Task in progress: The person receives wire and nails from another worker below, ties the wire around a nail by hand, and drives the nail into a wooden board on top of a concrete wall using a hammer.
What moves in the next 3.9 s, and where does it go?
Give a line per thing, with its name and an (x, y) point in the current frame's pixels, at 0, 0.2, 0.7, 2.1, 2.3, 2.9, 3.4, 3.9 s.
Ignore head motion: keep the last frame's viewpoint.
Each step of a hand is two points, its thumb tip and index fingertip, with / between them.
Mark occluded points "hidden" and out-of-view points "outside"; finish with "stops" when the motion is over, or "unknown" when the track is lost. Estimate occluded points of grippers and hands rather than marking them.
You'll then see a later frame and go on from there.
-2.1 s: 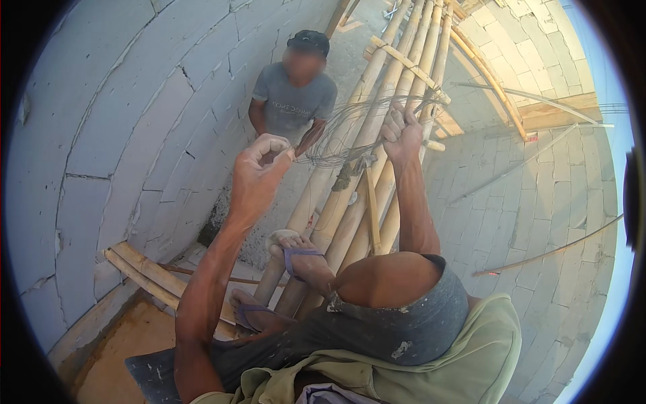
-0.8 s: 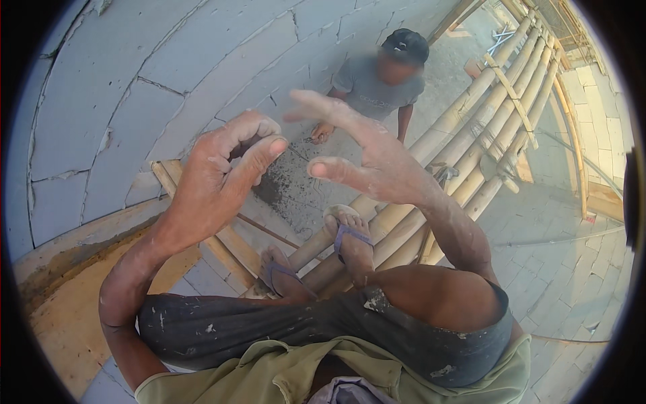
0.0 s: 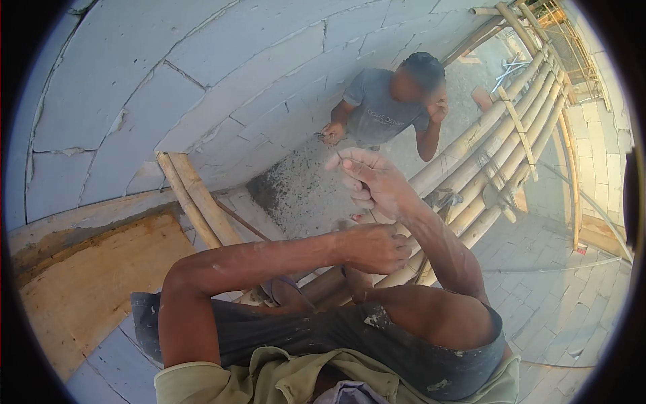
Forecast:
strand of tie wire: (373, 214) (409, 187) (426, 174) (406, 176) (384, 161) (383, 168) (388, 177) (378, 165)
bunch of nails: (322, 136) (322, 136) (322, 136) (314, 131) (354, 156) (356, 181) (346, 173) (344, 165)
left hand: (384, 261)/(390, 254) (388, 244)/(399, 232) (328, 155)/(313, 148) (301, 110)/(311, 131) (352, 128)/(351, 162) (357, 149)/(355, 182) (349, 147)/(357, 166) (370, 156)/(373, 151)
right hand: (349, 157)/(330, 163) (403, 142)/(390, 137) (430, 172)/(420, 166) (402, 168)/(394, 168) (374, 144)/(371, 147) (366, 161)/(372, 167) (397, 149)/(397, 163) (381, 150)/(376, 161)

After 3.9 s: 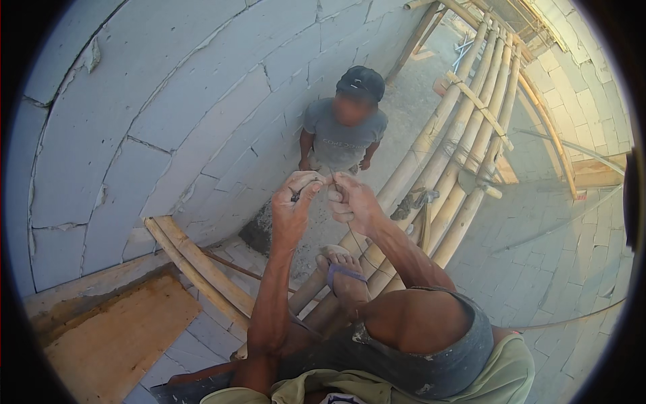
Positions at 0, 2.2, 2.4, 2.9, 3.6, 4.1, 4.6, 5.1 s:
strand of tie wire: (333, 186) (336, 166) (323, 168) (307, 204) (315, 189) (287, 218) (260, 216) (222, 190)
bunch of nails: (296, 196) (296, 208) (282, 197) (259, 177) (248, 212) (241, 236) (208, 248) (140, 214)
single steel nail: hidden hidden hidden (285, 188) (307, 214) (266, 213) (232, 220) (157, 181)
left hand: (320, 181)/(323, 175) (309, 176)/(313, 159) (298, 174)/(305, 175) (284, 160)/(295, 164) (289, 222)/(294, 206) (264, 227)/(255, 228) (231, 233)/(233, 234) (164, 191)/(165, 197)
right hand: (334, 171)/(332, 183) (321, 167)/(318, 166) (335, 154)/(322, 176) (290, 203)/(295, 202) (302, 184)/(307, 204) (282, 193)/(284, 227) (241, 225)/(243, 215) (277, 213)/(278, 216)

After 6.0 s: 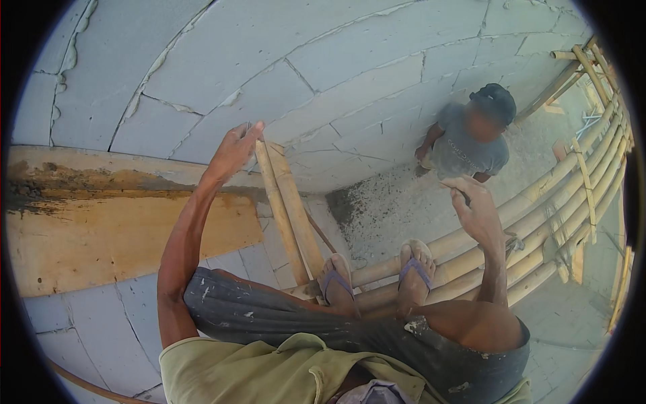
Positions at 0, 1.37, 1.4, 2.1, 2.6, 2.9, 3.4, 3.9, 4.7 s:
strand of tie wire: (353, 154) (384, 175) (384, 174) (386, 180) (374, 179) (368, 177) (377, 167) (383, 169) (372, 171)
bunch of nails: hidden (340, 162) (341, 163) (347, 187) (345, 177) (344, 171) (341, 161) (340, 180) (339, 168)
single steel nail: (248, 127) (367, 162) (367, 163) (367, 183) (364, 179) (362, 166) (368, 157) (367, 173) (365, 161)
left hand: (263, 122)/(257, 140) (361, 165)/(359, 162) (361, 167)/(359, 164) (362, 186)/(362, 177) (348, 188)/(364, 174) (353, 171)/(362, 157) (367, 156)/(361, 155) (364, 185)/(374, 171) (362, 167)/(365, 156)
right hand: (455, 186)/(447, 178) (383, 174)/(379, 163) (383, 174)/(380, 163) (391, 174)/(394, 170) (384, 179)/(391, 177) (378, 185)/(374, 192) (374, 163)/(371, 146) (377, 166)/(373, 175) (364, 176)/(366, 178)

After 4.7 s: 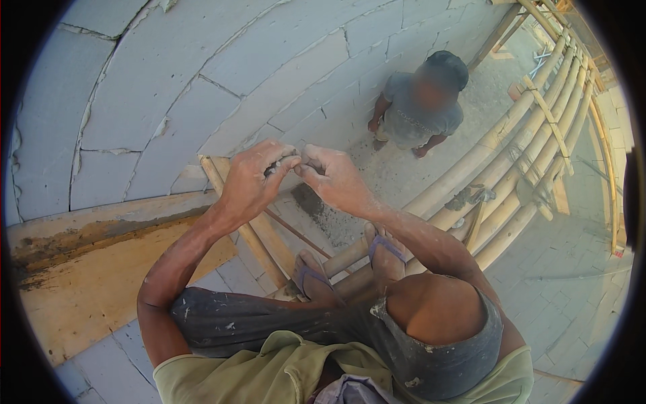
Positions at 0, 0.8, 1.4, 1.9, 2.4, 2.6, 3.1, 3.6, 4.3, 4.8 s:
strand of tie wire: (306, 163) (312, 161) (299, 183) (310, 171) (320, 179) (330, 179) hidden hidden hidden hidden
bunch of nails: (271, 170) (267, 221) (277, 199) (285, 182) (291, 188) (294, 190) hidden hidden hidden hidden
single steel nail: (297, 155) (307, 186) (295, 180) (303, 170) (319, 177) (326, 180) (299, 142) (184, 77) hidden hidden
claw hammer with wooden handle: (477, 218) (477, 218) (477, 218) (477, 218) (477, 218) (477, 218) (477, 218) (528, 186) hidden hidden
left hand: (293, 162)/(294, 151) (308, 173)/(312, 194) (297, 165)/(292, 170) (304, 177)/(302, 169) (304, 178)/(311, 164) (318, 182)/(330, 172) (279, 155)/(275, 141) (164, 129)/(165, 106) unknown
right hand: (301, 170)/(305, 170) (316, 158)/(318, 155) (309, 187)/(306, 182) (318, 169)/(313, 163) (321, 174)/(320, 173) (322, 186)/(327, 178) (368, 228)/(380, 221) (486, 185)/(487, 184) unknown

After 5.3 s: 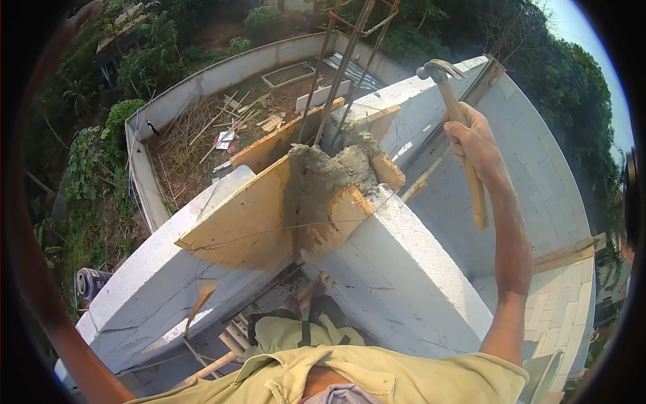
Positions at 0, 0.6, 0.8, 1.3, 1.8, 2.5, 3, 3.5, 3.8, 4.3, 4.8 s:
strand of tie wire: (305, 169) (300, 63) (294, 77) hidden hidden (296, 159) (306, 167) (310, 171) (313, 179) (314, 185) (313, 187)
bunch of nails: (274, 178) (291, 67) (279, 80) hidden hidden (286, 161) hidden hidden hidden hidden hidden
single steel nail: hidden hidden hidden hidden hidden hidden (306, 148) (306, 148) (307, 158) stops
claw hammer with wooden handle: (459, 131) (329, 57) (320, 67) (311, 74) (320, 102) (334, 123) (331, 127) (326, 130) (330, 132) (327, 138) (325, 147)
left hand: outside/(106, 11) (301, 64)/(298, 64) (293, 78)/(290, 81) (289, 101)/(285, 107) (285, 133)/(283, 137) (295, 160)/(294, 167) (293, 174)/(295, 178) (300, 183)/(303, 185) (304, 188)/(307, 189) (304, 196)/(308, 196) (304, 199)/(307, 201)
right hand: (445, 118)/(445, 118) (305, 64)/(309, 65) (298, 73)/(302, 74) (310, 82)/(313, 83) (318, 109)/(322, 109) (333, 129)/(335, 131) (338, 128)/(339, 128) (336, 133)/(341, 133) (339, 137)/(343, 137) (337, 138)/(339, 142) (334, 148)/(332, 151)

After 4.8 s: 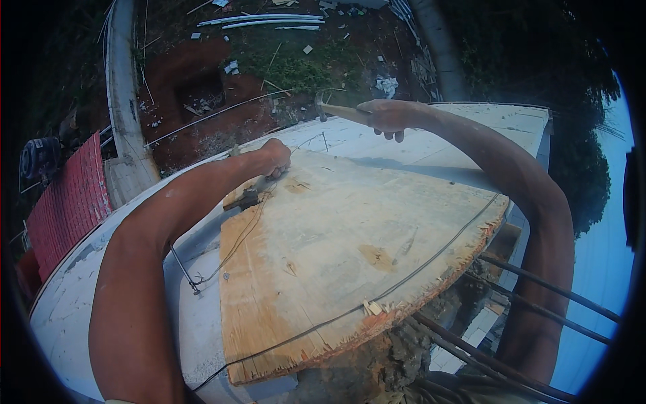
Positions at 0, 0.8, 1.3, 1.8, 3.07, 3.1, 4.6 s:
claw hammer with wooden handle: (362, 117) (358, 110) (353, 120) (354, 113) (366, 130) (366, 135) (364, 140)
left hand: (284, 153)/(288, 161) (285, 156)/(288, 164) (279, 159)/(280, 167) (278, 159)/(273, 167) stops
right hand: (371, 121)/(365, 119) (363, 112)/(356, 109) (357, 116)/(349, 109) (357, 108)/(350, 100) (366, 102)/(360, 96) (369, 111)/(363, 105) (377, 135)/(368, 125)

